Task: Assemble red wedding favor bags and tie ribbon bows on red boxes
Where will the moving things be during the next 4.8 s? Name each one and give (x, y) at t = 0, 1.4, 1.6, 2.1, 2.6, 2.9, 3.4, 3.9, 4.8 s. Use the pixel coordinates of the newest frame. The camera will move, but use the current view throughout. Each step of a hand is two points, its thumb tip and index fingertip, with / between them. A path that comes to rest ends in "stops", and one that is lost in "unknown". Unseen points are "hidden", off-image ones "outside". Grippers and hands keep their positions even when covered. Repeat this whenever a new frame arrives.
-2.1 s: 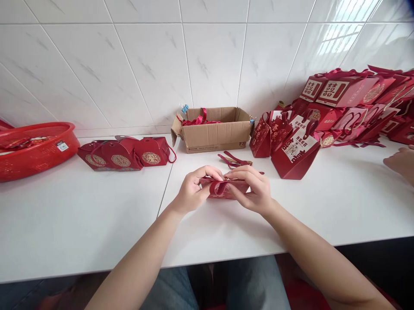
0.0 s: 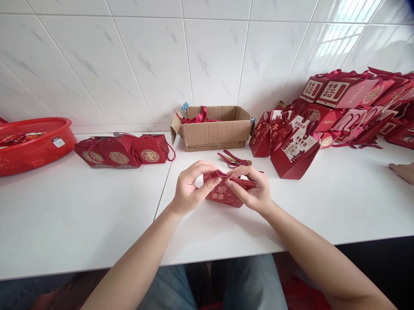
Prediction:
red favor bag with gold characters: (225, 189) (232, 186) (233, 186) (239, 180) (278, 151) (272, 154) (263, 140) (265, 139) (256, 134)
left hand: (220, 179)/(220, 175) (238, 156)/(235, 155) (239, 157)/(239, 156) (232, 154)/(233, 146) (202, 176)/(200, 168) (203, 178)/(202, 170) stops
right hand: (230, 182)/(233, 180) (233, 170)/(242, 171) (234, 169)/(244, 172) (243, 158)/(251, 161) (293, 138)/(297, 141) (283, 144)/(288, 142) (254, 155)/(278, 148) (262, 155)/(276, 151) (253, 156)/(252, 147)

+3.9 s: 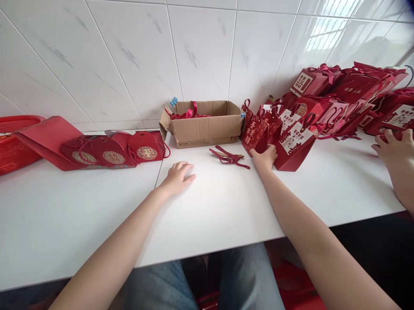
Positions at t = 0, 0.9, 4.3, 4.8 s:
red favor bag with gold characters: (255, 134) (247, 129) (245, 130) (248, 125)
red favor bag with white picture card: (269, 111) (269, 111) hidden (256, 57)
right hand: (253, 150)/(266, 145) (244, 151)/(243, 143) (249, 133)/(249, 134) (280, 133)/(277, 140)

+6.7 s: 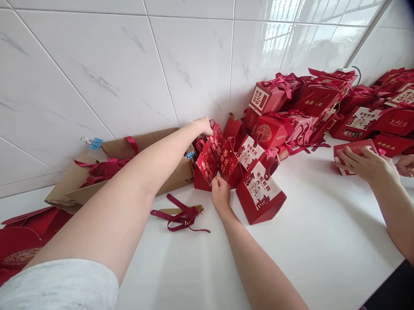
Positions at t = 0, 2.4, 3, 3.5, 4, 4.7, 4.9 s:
red favor bag with gold characters: (205, 167) (207, 158) (204, 158) (205, 172) (207, 172) (210, 161) (209, 161)
red favor bag with white picture card: (260, 193) (260, 193) (260, 193) (260, 193) (260, 193) (256, 172) (253, 167)
red favor bag with white picture card: (248, 155) (248, 156) (242, 149) stops
left hand: (214, 137)/(207, 121) (251, 150)/(247, 127) (229, 155)/(232, 146) (213, 158)/(198, 158) (212, 183)/(204, 171) (217, 185)/(216, 181) (216, 185)/(209, 176)
right hand: (377, 149)/(341, 158) (293, 157)/(280, 172) (265, 166)/(253, 168) (378, 151)/(336, 149) (214, 211)/(215, 205) (248, 190)/(266, 176) (248, 184)/(269, 169)

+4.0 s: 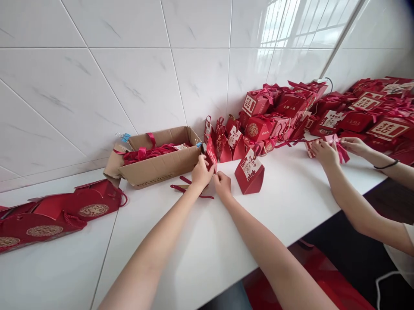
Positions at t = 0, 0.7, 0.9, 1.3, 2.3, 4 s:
red favor bag with white picture card: (250, 172) (245, 157) (244, 155) (245, 154) (245, 157) (245, 157)
left hand: (214, 165)/(207, 157) (217, 169)/(216, 166) (217, 169)/(211, 162) (216, 168)/(209, 156) (192, 140)/(198, 158) unknown
right hand: (216, 179)/(216, 177) (240, 170)/(253, 161) (240, 167)/(255, 156) (240, 167)/(260, 158) (244, 169)/(254, 156) (197, 200)/(196, 193)

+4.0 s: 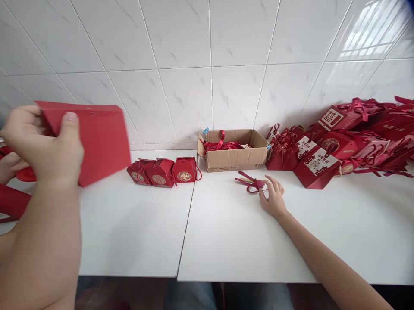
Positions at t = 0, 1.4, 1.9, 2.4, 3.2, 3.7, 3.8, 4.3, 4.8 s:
plain red favor bag with window: (96, 142) (233, 178) (222, 166) (225, 176) (229, 179) (230, 180) (230, 179) (230, 180) (238, 203)
white illustrated card: (245, 146) (245, 146) (245, 146) (245, 146) (245, 146) (246, 141) (246, 140) (247, 135) (249, 157)
left hand: (88, 122)/(69, 114) (227, 152)/(224, 158) (237, 149)/(240, 153) (222, 146)/(220, 146) (227, 163)/(226, 164) (228, 166)/(228, 166) (228, 166)/(228, 166) (227, 165)/(228, 165) (235, 189)/(237, 187)
right hand: (261, 190)/(261, 183) (243, 148)/(246, 144) (235, 151)/(228, 151) (238, 152)/(233, 152) (234, 161)/(234, 167) (242, 143)/(239, 146) (241, 140)/(242, 144) (248, 136)/(247, 136) (260, 170)/(258, 160)

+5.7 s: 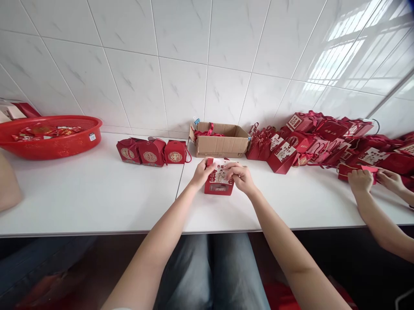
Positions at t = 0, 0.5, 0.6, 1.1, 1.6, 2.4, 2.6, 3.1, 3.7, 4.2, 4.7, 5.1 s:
white illustrated card: (221, 171) (222, 173) (222, 172) (225, 173) (227, 175) (228, 172) (228, 171) (227, 168) (227, 168) (227, 167) (226, 161) (225, 162)
left hand: (215, 162)/(215, 164) (217, 164)/(216, 160) (217, 164)/(214, 161) (219, 164)/(216, 160) (219, 167)/(215, 161) (217, 171)/(214, 162) (218, 170)/(214, 163) (217, 170)/(214, 163) (217, 170)/(216, 162) (223, 164)/(215, 152) (217, 164)/(212, 163) (215, 165)/(210, 163)
right hand: (235, 177)/(230, 183) (226, 162)/(225, 162) (225, 163)/(226, 159) (228, 163)/(231, 163) (231, 165)/(234, 163) (229, 168)/(230, 165) (229, 168)/(231, 164) (228, 167)/(231, 164) (229, 167)/(230, 165) (226, 166)/(227, 164) (254, 161)/(250, 159) (239, 168)/(239, 167)

